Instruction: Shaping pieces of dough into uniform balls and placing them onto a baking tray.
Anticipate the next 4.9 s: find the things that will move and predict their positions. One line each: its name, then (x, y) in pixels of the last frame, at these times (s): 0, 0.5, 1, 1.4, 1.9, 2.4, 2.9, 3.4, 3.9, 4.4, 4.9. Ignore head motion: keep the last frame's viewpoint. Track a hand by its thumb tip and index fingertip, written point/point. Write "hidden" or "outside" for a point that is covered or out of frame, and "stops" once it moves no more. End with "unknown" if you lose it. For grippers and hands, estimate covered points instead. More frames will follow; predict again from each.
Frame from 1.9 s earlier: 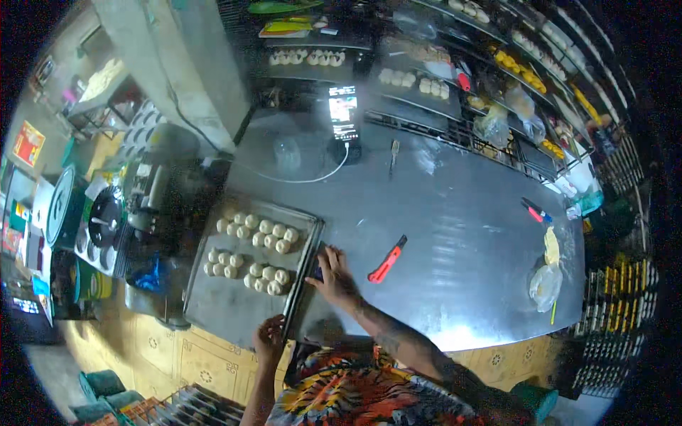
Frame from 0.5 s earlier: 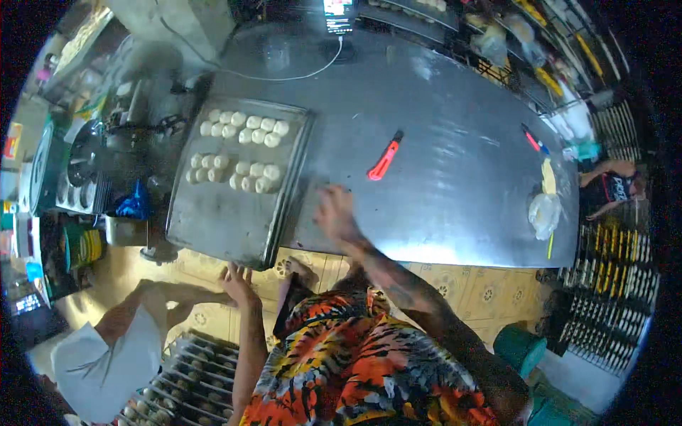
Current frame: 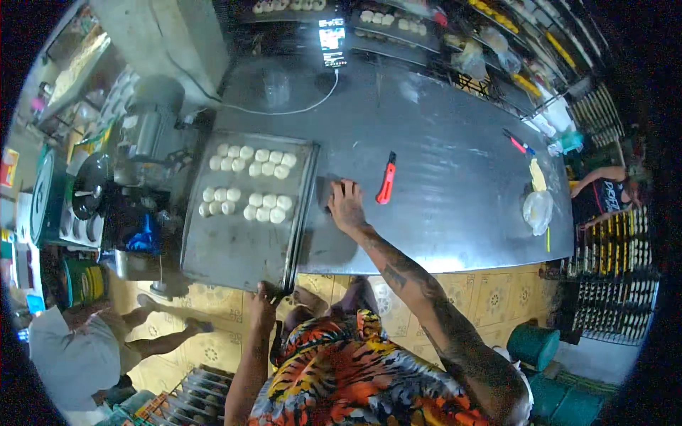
metal baking tray with dough balls: (249, 211) (249, 217) (261, 239) (259, 212) stops
red utility knife: (387, 180) (387, 180) (387, 180) (386, 183) (328, 231) (298, 247) (300, 255) (298, 256) (333, 281) (348, 282) (352, 279)
left hand: (257, 285)/(264, 285) (258, 290)/(253, 290) (231, 320)/(227, 313) (243, 255)/(223, 241) (286, 231)/(270, 208) (280, 239)/(271, 220) (281, 239)/(273, 223) (281, 243)/(269, 229) (274, 248)/(258, 223) stops
right hand: (331, 198)/(332, 182) (360, 155)/(360, 148) (392, 168)/(403, 160) (389, 176)/(398, 172) (321, 219)/(317, 212) (281, 223)/(270, 206) (286, 235)/(275, 216) (292, 237)/(280, 220) (315, 261)/(310, 239) (337, 268)/(336, 251) (346, 272)/(345, 256)

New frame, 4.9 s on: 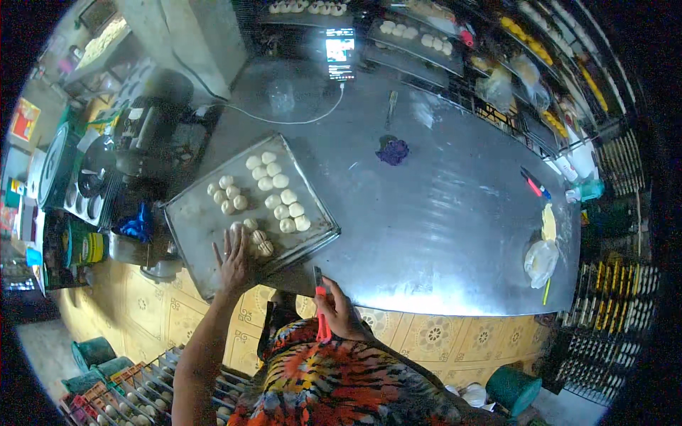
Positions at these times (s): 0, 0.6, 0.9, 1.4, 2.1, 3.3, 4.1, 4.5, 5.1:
red utility knife: (322, 308) (322, 306) (323, 306) (321, 306) (322, 305) (260, 278) (269, 264) (280, 251) (248, 230)
right hand: (319, 299)/(322, 281) (319, 299)/(323, 280) (320, 299)/(323, 280) (320, 298)/(323, 279) (318, 295)/(323, 274) (248, 248)/(235, 224) (260, 238)/(251, 217) (268, 221)/(257, 206) (241, 208)/(229, 186)

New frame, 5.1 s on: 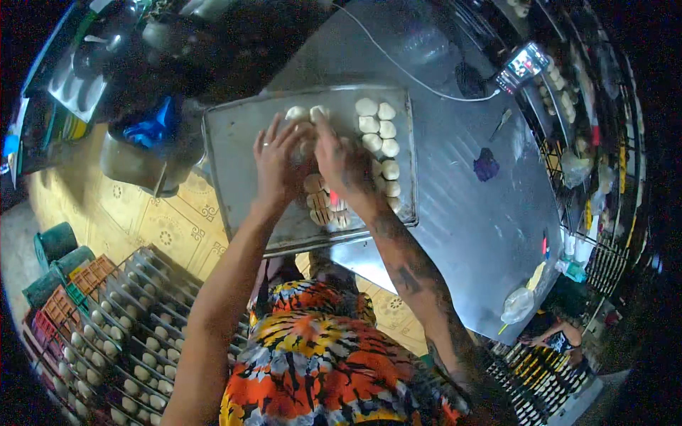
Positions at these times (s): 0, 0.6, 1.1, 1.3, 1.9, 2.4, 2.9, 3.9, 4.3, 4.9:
red utility knife: (334, 194) (338, 224) (326, 217) (317, 199) (393, 221) (382, 208) (398, 175) (399, 220) (400, 228) (400, 272)
left hand: (315, 152)/(315, 131) (301, 150)/(300, 127) (299, 151)/(297, 134) (299, 153)/(298, 135) (359, 142)/(364, 125) (354, 141)/(356, 125) (371, 143)/(374, 126) (372, 152)/(376, 128) (381, 203)/(385, 183) (379, 204)/(382, 182)
right hand: (327, 155)/(325, 123) (323, 166)/(314, 131) (319, 170)/(313, 135) (307, 155)/(300, 120) (382, 160)/(381, 131) (377, 157)/(376, 126) (394, 144)/(393, 118) (395, 179)/(391, 150) (392, 191)/(395, 164) (394, 224)/(397, 197)

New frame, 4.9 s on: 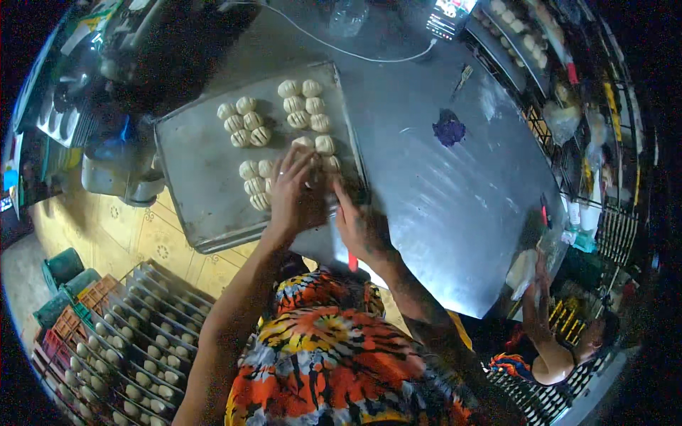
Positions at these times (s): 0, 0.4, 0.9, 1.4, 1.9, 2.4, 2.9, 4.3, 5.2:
red utility knife: (352, 253) (346, 255) (326, 227) (317, 215) (404, 198) stops
lump of purple dough: (449, 131) (449, 131) (449, 131) (449, 131) (449, 131) (447, 115) (524, 166) hidden hidden
left hand: (321, 183)/(320, 160) (315, 180)/(317, 160) (302, 181)/(302, 161) (300, 182)/(303, 166) (240, 198)/(241, 184) (288, 185)/(283, 166) (416, 157)/(418, 132) (215, 273)/(209, 272) (181, 227)/(185, 221)
right hand: (340, 201)/(337, 172) (331, 194)/(329, 168) (323, 185)/(320, 156) (316, 179)/(308, 149) (397, 175)/(409, 155) (427, 122)/(435, 112) (524, 160)/(527, 166) (563, 147)/(565, 140) (364, 165)/(369, 171)

